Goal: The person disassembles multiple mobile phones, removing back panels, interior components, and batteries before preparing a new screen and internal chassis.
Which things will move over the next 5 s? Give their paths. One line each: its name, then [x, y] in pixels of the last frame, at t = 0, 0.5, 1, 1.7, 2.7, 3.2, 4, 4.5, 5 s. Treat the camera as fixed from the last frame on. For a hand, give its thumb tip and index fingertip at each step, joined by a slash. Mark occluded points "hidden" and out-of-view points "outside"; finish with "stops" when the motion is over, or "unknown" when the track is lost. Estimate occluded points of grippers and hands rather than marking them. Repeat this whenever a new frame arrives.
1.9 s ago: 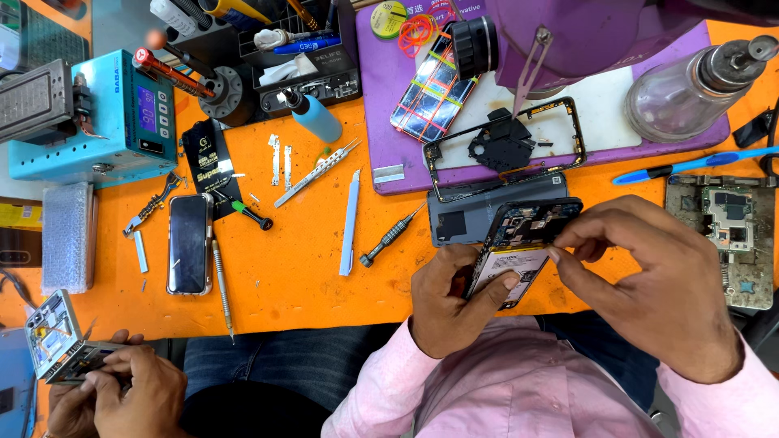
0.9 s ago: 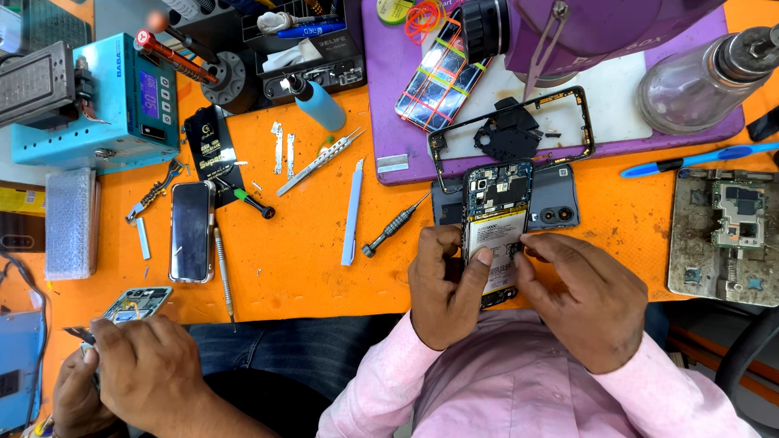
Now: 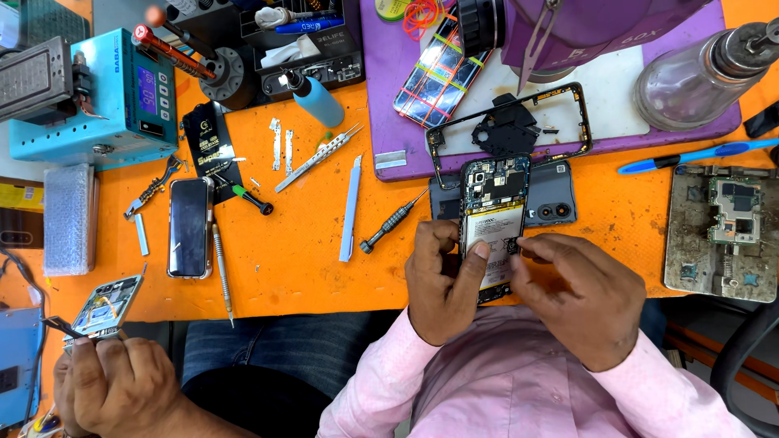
phone chassis with circuit board: [494, 229] [486, 225] [603, 283] [593, 310] [612, 289] [592, 281] [607, 286] stops
white phone battery with yellow edges: [493, 246] [486, 243] [587, 305] [584, 311] [530, 280] [520, 279] [423, 258] [431, 270] [425, 276]
left hand: [479, 244]/[461, 235] [466, 238]/[455, 231] [557, 289]/[552, 264] [606, 390]/[590, 377] [501, 281]/[485, 286] [540, 310]/[504, 250] [432, 256]/[428, 210] [435, 306]/[458, 247] [414, 312]/[437, 269]
right hand: [516, 260]/[531, 243] [536, 253]/[544, 247] [643, 294]/[538, 249] [593, 345]/[539, 286] [632, 271]/[593, 244] [598, 273]/[551, 242] [635, 281]/[550, 247] [630, 280]/[548, 246] [625, 275]/[562, 239]

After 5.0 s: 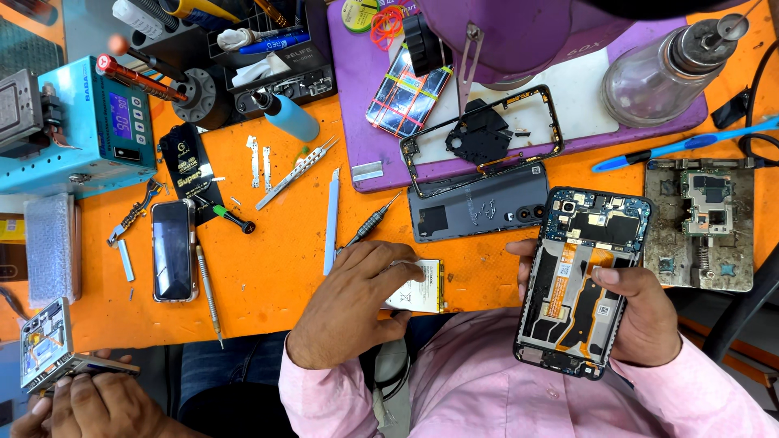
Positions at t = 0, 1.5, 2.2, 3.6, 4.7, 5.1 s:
phone chassis with circuit board: [582, 282] [548, 254] [541, 253] [536, 250] [529, 241] [529, 242]
white phone battery with yellow edges: [408, 286] [390, 277] stops
left hand: [400, 322]/[419, 278] [481, 261]/[531, 220] [477, 261]/[540, 225] [484, 260]/[535, 230] [526, 291]/[496, 244] [488, 259]/[511, 218]
right hand: [602, 273]/[542, 239] [559, 246]/[546, 231] [572, 236]/[632, 198] [544, 235]/[554, 218] [547, 277]/[545, 260] [532, 275]/[540, 259]

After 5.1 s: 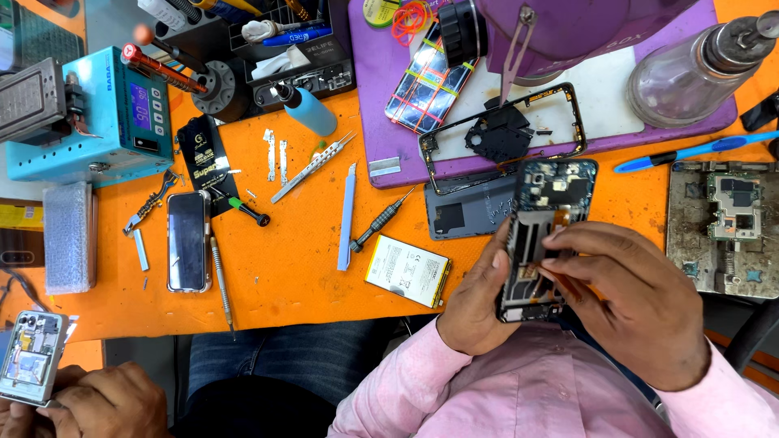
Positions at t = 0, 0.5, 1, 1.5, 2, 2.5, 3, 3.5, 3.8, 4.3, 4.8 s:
phone chassis with circuit board: [545, 240] [552, 233] [595, 254] [586, 261] [592, 248] [607, 268] [606, 284] [593, 295] [573, 290] [535, 278] [535, 276]
phone screen with yellow backing: hidden hidden [559, 257] [544, 260] [484, 208] [395, 213] [309, 241] stops
left hand: [502, 256]/[526, 216] [550, 310]/[524, 213] [556, 320]/[533, 220] [537, 320]/[526, 227] [472, 245]/[482, 225] [386, 234]/[370, 203] [292, 250]/[272, 217] [285, 249]/[276, 228] [333, 253]/[314, 228] [482, 323]/[474, 251] [315, 202]/[303, 180]
right hand: [548, 273]/[557, 256] [576, 323]/[607, 258] [578, 314]/[593, 187] [573, 324]/[579, 204] [593, 306]/[619, 190] [626, 308]/[678, 190] [615, 316]/[627, 237] [605, 323]/[660, 229] [596, 323]/[635, 235] [583, 315]/[616, 231] [581, 313]/[605, 232]

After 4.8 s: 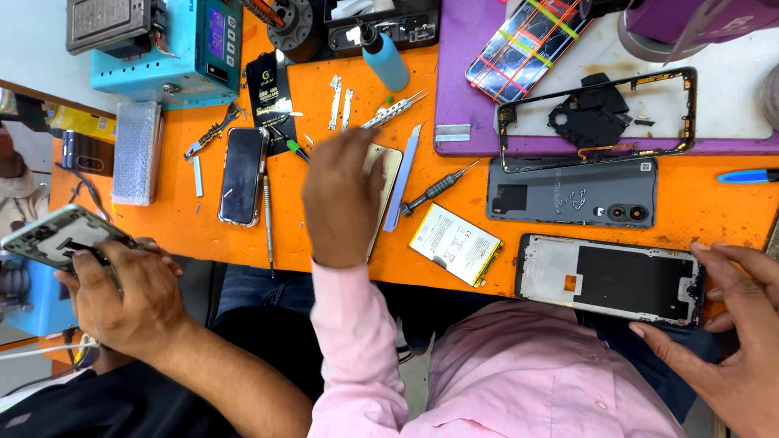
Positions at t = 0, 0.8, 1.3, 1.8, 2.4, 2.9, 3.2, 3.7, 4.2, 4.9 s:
perforated metal tweezers: [383, 117] [357, 115] [579, 326] [502, 339] [472, 310] [488, 332] [502, 342] [499, 337] [479, 339] [451, 295]
left hand: [385, 157]/[378, 131] [346, 122]/[340, 111] [543, 331]/[554, 314] [550, 352]/[544, 330] [497, 292]/[489, 272] [513, 301]/[504, 293] [520, 299]/[508, 304] [518, 295]/[508, 300] [506, 303]/[495, 297] [467, 267]/[459, 256]
right hand: [647, 331]/[704, 249] [656, 334]/[723, 253] [619, 347]/[620, 315] [593, 346]/[598, 311] [582, 311]/[594, 252] [572, 307]/[567, 256] [567, 304]/[563, 260] [568, 306]/[563, 260] [572, 316]/[568, 268] [576, 322]/[571, 279]

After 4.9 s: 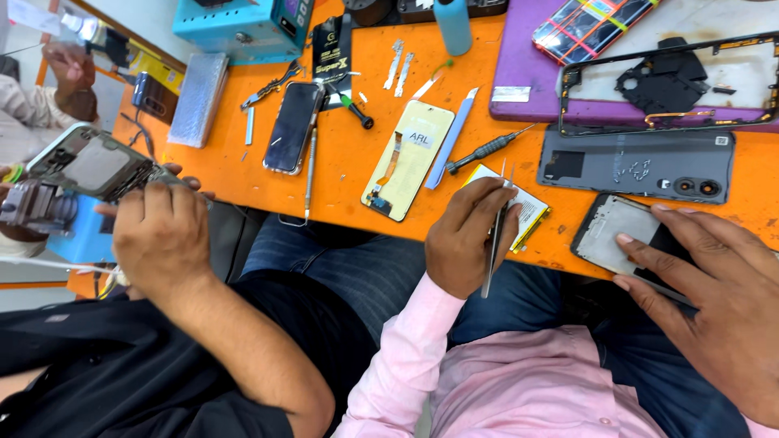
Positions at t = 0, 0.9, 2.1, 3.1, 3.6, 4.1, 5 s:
phone chassis with circuit board: [663, 249] [658, 251] [657, 268] [683, 256] [717, 268] [706, 272] [704, 271]
perforated metal tweezers: [495, 231] [479, 249] [492, 261] [530, 274] [550, 272] [601, 304] [602, 305]
left hand: [515, 207]/[511, 189] [495, 223]/[489, 205] [510, 231]/[509, 218] [560, 244]/[564, 227] [583, 246]/[607, 228] [645, 294]/[663, 261] [642, 293]/[658, 257]
right hand: [627, 283]/[628, 235] [605, 288]/[605, 242] [609, 302]/[615, 258] outside outside outside outside

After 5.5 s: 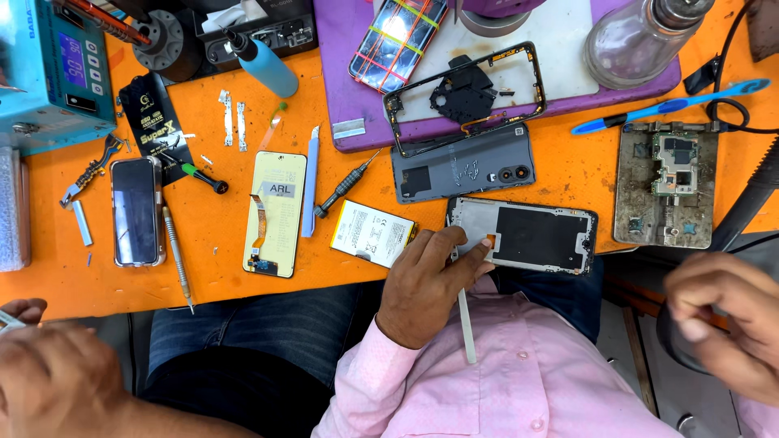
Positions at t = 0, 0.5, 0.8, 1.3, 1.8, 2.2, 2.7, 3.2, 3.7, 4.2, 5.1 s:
perforated metal tweezers: [463, 296] [463, 297] [464, 297] [462, 297] [465, 298] [430, 297] [358, 237] [373, 208] [366, 214] stops
left hand: [489, 271]/[485, 239] [490, 272]/[486, 241] [489, 273]/[487, 241] [489, 272]/[486, 239] [492, 274]/[491, 242] [455, 267]/[444, 247] [356, 221]/[355, 200] [380, 235]/[387, 214] [432, 277]/[440, 262] [442, 272]/[436, 256] [435, 271]/[445, 256]
right hand: [673, 317]/[670, 309] [637, 302]/[594, 264] [644, 320]/[585, 270] [610, 294]/[613, 276] [605, 333]/[611, 318] [562, 317]/[566, 299] [562, 281]/[559, 266] [564, 278]/[549, 260] [500, 279]/[500, 256] stops

